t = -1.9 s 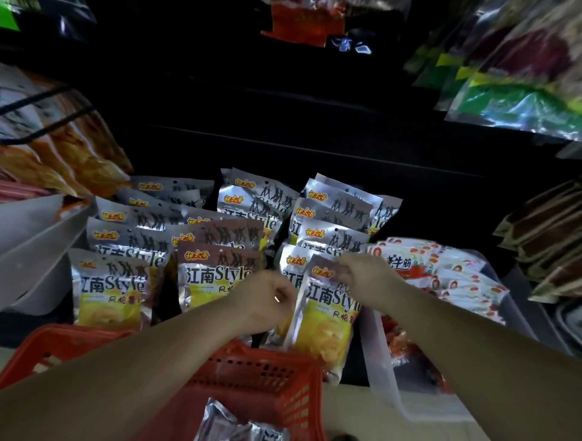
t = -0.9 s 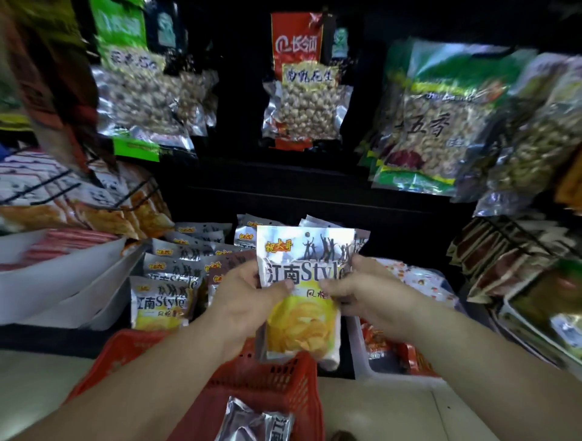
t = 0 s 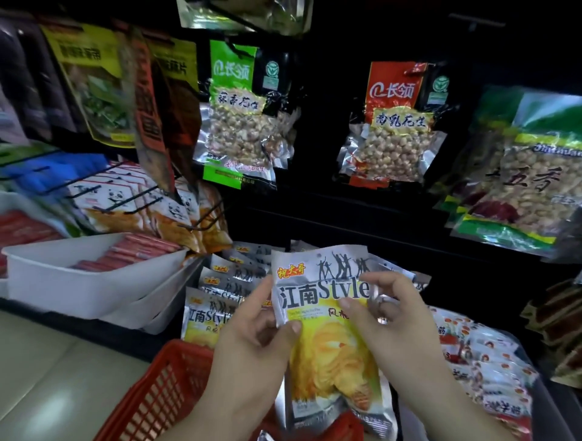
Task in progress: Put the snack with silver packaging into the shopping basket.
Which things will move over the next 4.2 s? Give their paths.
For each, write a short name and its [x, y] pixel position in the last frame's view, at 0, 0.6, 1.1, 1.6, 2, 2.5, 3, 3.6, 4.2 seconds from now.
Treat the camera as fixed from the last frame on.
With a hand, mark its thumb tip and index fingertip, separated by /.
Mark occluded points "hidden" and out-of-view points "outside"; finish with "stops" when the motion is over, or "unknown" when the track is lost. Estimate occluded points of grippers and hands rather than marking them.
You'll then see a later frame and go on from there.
silver and yellow snack packet: [329, 336] [320, 310] [320, 306] [340, 325] [325, 345] [329, 305] [346, 320] [381, 321] [345, 365]
left hand: [299, 325]/[284, 275] [322, 351]/[298, 274] [322, 356]/[297, 273] [343, 360]/[357, 347] [306, 317]/[297, 288] [307, 324]/[298, 273] [339, 371]/[369, 343] [365, 335]/[349, 319] [314, 336]/[329, 313]
right hand: [338, 302]/[359, 279] [340, 367]/[343, 277] [343, 364]/[345, 282] [348, 320]/[348, 280] [338, 332]/[339, 287] [344, 355]/[347, 285] [343, 314]/[338, 278] [411, 347]/[421, 317] [357, 359]/[356, 360]

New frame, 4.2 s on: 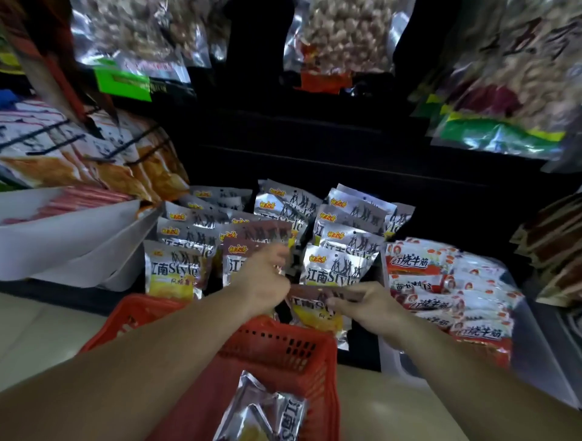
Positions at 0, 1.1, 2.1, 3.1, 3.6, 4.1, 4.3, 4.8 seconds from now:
silver and yellow snack packet: [318, 307] [325, 321] [325, 321] hidden hidden hidden hidden hidden
silver and yellow snack packet: [331, 273] [324, 275] [332, 257] [331, 294] [340, 267] [332, 248] [327, 235] [318, 261]
left hand: [278, 281]/[294, 255] [309, 280]/[309, 295] [347, 301]/[329, 303] [302, 257]/[253, 191] [303, 266]/[268, 203] [311, 293]/[296, 216] [307, 289]/[287, 215] [326, 317]/[353, 288]
right hand: [326, 301]/[325, 302] [343, 271]/[357, 258] [354, 242]/[355, 241] [340, 269]/[406, 178] [363, 235]/[391, 200] [355, 262]/[378, 203] [344, 325]/[371, 200] [336, 265]/[330, 210]

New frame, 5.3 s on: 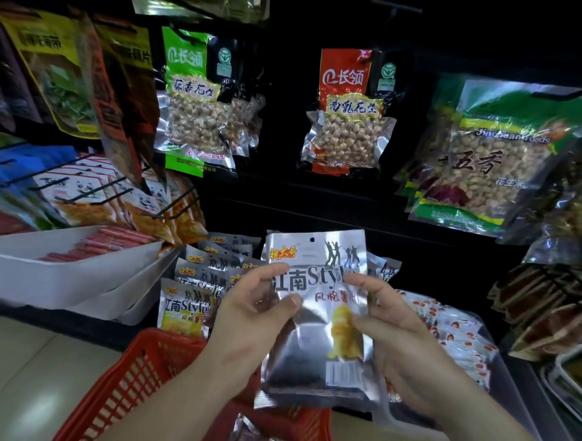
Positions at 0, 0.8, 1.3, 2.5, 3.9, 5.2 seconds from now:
silver and yellow snack packet: [318, 318] [336, 309] [314, 313] [325, 345] [320, 349] [320, 349]
silver and yellow snack packet: hidden hidden hidden hidden [328, 308] [330, 295]
left hand: [298, 297]/[292, 268] [322, 354]/[310, 277] [292, 299]/[271, 277] [325, 325]/[296, 341] [299, 332]/[308, 337] [301, 306]/[304, 303]
right hand: [347, 319]/[342, 281] [334, 348]/[345, 279] [333, 344]/[331, 288] [355, 324]/[374, 279] [327, 303]/[328, 314] [347, 274]/[346, 272]

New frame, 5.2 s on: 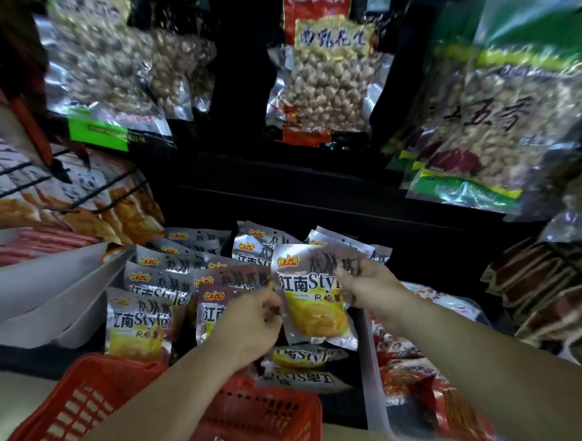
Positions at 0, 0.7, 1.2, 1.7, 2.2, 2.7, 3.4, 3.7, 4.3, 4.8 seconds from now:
silver and yellow snack packet: [315, 295] [314, 339] [313, 337] [323, 338] [316, 313] [305, 273] [313, 320] [305, 344] [308, 302] [312, 351]
left hand: [280, 312]/[284, 308] [272, 328]/[259, 317] [279, 309]/[262, 323] [273, 312]/[247, 234] [287, 330]/[264, 232] [284, 350]/[276, 263] [272, 315]/[262, 264] [283, 326]/[273, 263] [298, 354]/[274, 262] [308, 409]/[359, 372]
right hand: [334, 269]/[333, 265] [336, 278]/[356, 259] [330, 315]/[345, 269] [359, 300]/[390, 237] [335, 325]/[375, 237] [329, 365]/[362, 250] [347, 327]/[352, 248] [333, 349]/[337, 276] [335, 405]/[342, 271] [329, 337]/[320, 271]

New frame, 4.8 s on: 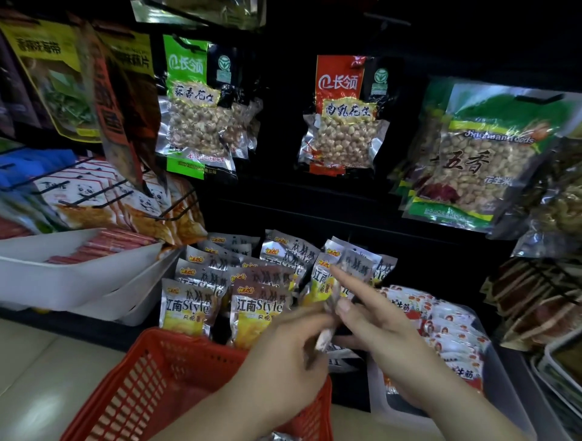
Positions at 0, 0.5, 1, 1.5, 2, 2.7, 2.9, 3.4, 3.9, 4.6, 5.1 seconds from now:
silver and yellow snack packet: [327, 318] [353, 319] [326, 293] [318, 312] [314, 322] [317, 336] [317, 336] [317, 336] [317, 336] hidden hidden
silver and yellow snack packet: [329, 277] [329, 277] [329, 277] [329, 277] [329, 277] [329, 277] [329, 277] [323, 277] [324, 273] [296, 304] [326, 272]
left hand: [324, 350]/[356, 327] [327, 314]/[315, 300] [298, 304]/[306, 302] [314, 353]/[321, 346] [296, 329]/[307, 330] [311, 328]/[306, 336] [310, 296]/[306, 305] [295, 289]/[304, 286] [297, 289]/[302, 277] [298, 277]/[302, 269] [329, 306]/[305, 237]
right hand: [338, 303]/[334, 265] [390, 316]/[384, 290] [350, 275]/[363, 275] [337, 316]/[342, 317] [333, 328]/[323, 326] [327, 324]/[328, 332] [342, 297]/[338, 295] [346, 281]/[355, 268] [342, 271]/[346, 272] [331, 304]/[347, 269] [353, 278]/[370, 248]

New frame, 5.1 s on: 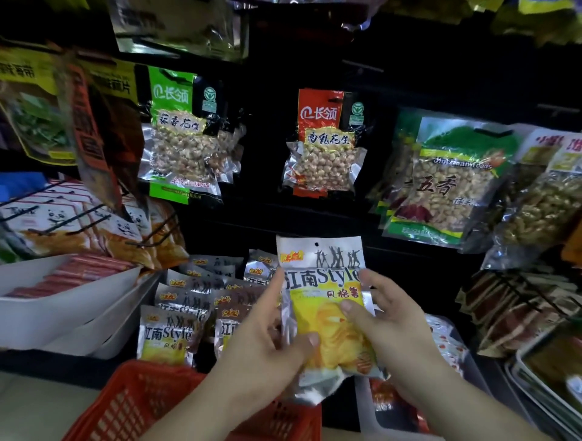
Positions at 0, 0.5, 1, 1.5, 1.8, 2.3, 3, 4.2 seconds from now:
silver and yellow snack packet: [327, 314] [315, 315] [327, 297] [328, 318] [320, 324] [339, 316] [329, 324] [310, 324]
left hand: [319, 329]/[293, 262] [317, 353]/[301, 281] [347, 343]/[360, 298] [309, 298]/[298, 271] [298, 285]/[291, 261] [321, 335]/[315, 279] [327, 366]/[360, 360] [278, 322]/[288, 312]
right hand: [340, 300]/[355, 269] [327, 364]/[326, 285] [330, 291]/[330, 259] [342, 291]/[348, 246] [334, 311]/[331, 273] [345, 291]/[359, 250] [336, 298]/[346, 263] [326, 339]/[323, 338]

